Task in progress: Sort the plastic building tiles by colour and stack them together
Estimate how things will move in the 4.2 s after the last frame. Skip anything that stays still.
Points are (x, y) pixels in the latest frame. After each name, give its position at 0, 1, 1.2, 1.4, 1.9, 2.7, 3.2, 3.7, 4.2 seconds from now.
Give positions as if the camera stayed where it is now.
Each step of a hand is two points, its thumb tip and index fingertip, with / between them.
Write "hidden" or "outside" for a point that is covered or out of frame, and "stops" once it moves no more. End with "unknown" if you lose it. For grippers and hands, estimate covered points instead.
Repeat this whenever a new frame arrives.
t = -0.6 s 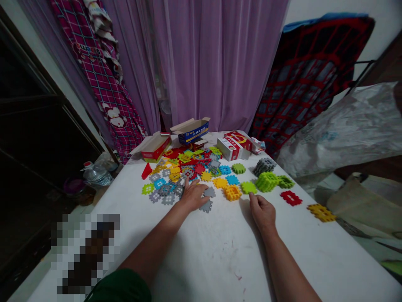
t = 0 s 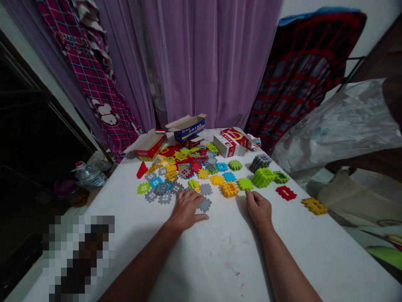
solid grey gear tile: (205, 205) (205, 203) (205, 205) (206, 200) (205, 202) (207, 188) stops
left hand: (207, 216)/(205, 200) (195, 199)/(203, 190) (195, 204)/(207, 196) (201, 203)/(205, 197) (204, 211)/(200, 194) (204, 193)/(201, 185) (205, 196)/(201, 185) (206, 195)/(203, 186) (204, 198)/(202, 187)

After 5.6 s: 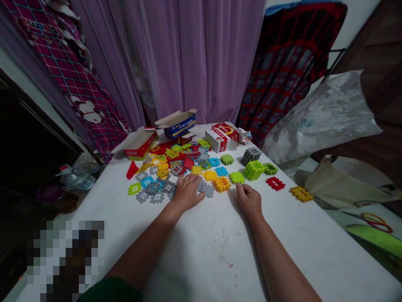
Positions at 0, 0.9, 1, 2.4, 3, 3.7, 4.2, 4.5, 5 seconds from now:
solid grey gear tile: (208, 190) (199, 181) (200, 183) stops
solid grey gear tile: hidden hidden hidden hidden hidden (178, 194) (175, 193) (188, 206) (189, 205)
left hand: (202, 192)/(203, 181) (201, 187)/(196, 177) (201, 187)/(195, 178) (203, 190)/(197, 182) (199, 190)/(195, 175) (179, 200)/(180, 191) (171, 191)/(175, 187) (185, 200)/(187, 198) (189, 214)/(185, 203)

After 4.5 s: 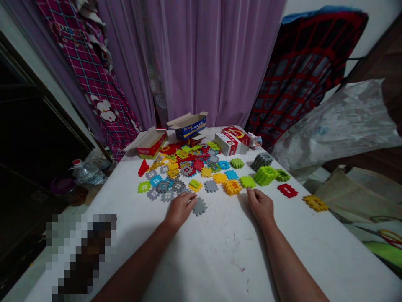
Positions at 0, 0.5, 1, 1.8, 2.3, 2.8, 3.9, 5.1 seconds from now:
solid grey gear tile: (199, 206) (199, 205) (211, 185) (211, 186) (210, 186) (210, 186) (210, 186) hidden
solid grey gear tile: hidden (185, 194) hidden hidden (184, 194) hidden (188, 199) (210, 183)
left hand: (195, 200)/(197, 198) (199, 215)/(195, 203) (209, 192)/(205, 182) (209, 192)/(205, 181) (183, 199)/(181, 192) (183, 195)/(184, 196) (186, 208)/(183, 200) (208, 190)/(205, 180)

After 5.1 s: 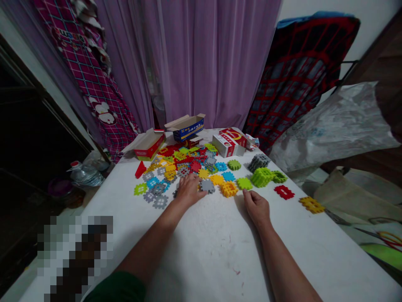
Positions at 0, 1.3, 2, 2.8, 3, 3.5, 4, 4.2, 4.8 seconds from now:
grey slotted tile: (160, 189) (160, 189) (165, 185) (178, 192) (177, 194) (174, 193) (189, 192) (203, 190) (227, 201)
left hand: (205, 192)/(203, 182) (170, 194)/(164, 183) (169, 187)/(166, 180) (172, 187)/(173, 188) (171, 188)/(172, 187) (174, 198)/(173, 186) (185, 199)/(186, 176) (195, 199)/(198, 175) (217, 203)/(230, 185)
right hand: (244, 190)/(249, 203) (243, 192)/(248, 204) (242, 191)/(247, 203) (244, 191)/(248, 203) (244, 192)/(248, 204) (244, 192)/(248, 204) (244, 191)/(248, 204) (246, 191)/(250, 204) (233, 196)/(233, 197)

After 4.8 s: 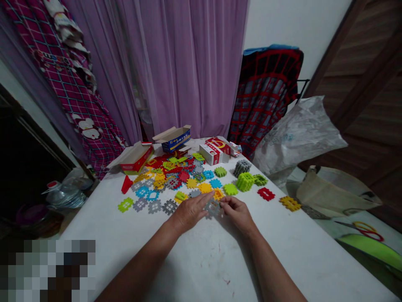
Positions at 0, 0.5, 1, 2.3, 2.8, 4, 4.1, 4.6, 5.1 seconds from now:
grey slotted tile: (214, 209) (257, 204) (248, 201) stops
grey slotted tile: (155, 206) (155, 206) (155, 206) (155, 206) hidden (193, 212) (194, 213) (195, 209) (192, 218)
left hand: (205, 212)/(215, 193) (186, 208)/(191, 192) (174, 206)/(177, 192) (147, 204)/(148, 200) (153, 207)/(154, 206) (188, 212)/(189, 219) (190, 213)/(191, 218) (190, 210)/(190, 218) (192, 215)/(191, 214)
right hand: (219, 203)/(220, 204) (259, 203)/(261, 207) (255, 209)/(264, 207) (257, 202)/(262, 201) (243, 207)/(242, 203) (201, 209)/(199, 208) (202, 208)/(200, 207) (203, 208)/(199, 205) (198, 211)/(196, 208)

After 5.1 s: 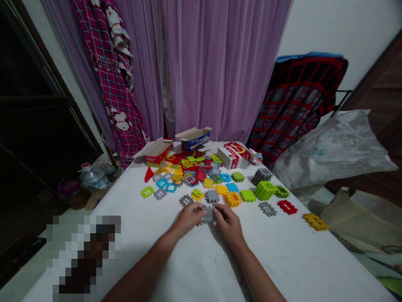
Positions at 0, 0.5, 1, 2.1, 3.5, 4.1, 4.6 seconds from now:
grey slotted tile: (208, 215) (206, 209) (208, 207) (268, 207) stops
light grey perforated tile: (160, 194) (160, 194) (160, 194) (164, 192) (189, 191) (217, 206) (215, 208)
left hand: (209, 211)/(207, 210) (206, 203)/(201, 208) (206, 203)/(203, 208) (172, 188)/(170, 190) (187, 192)/(186, 197) (217, 208)/(212, 213) (217, 210)/(215, 213)
right hand: (215, 209)/(213, 206) (207, 215)/(213, 209) (212, 213)/(216, 209) (270, 214)/(276, 215) (274, 214)/(273, 211) (223, 212)/(222, 208) (221, 215)/(223, 209)

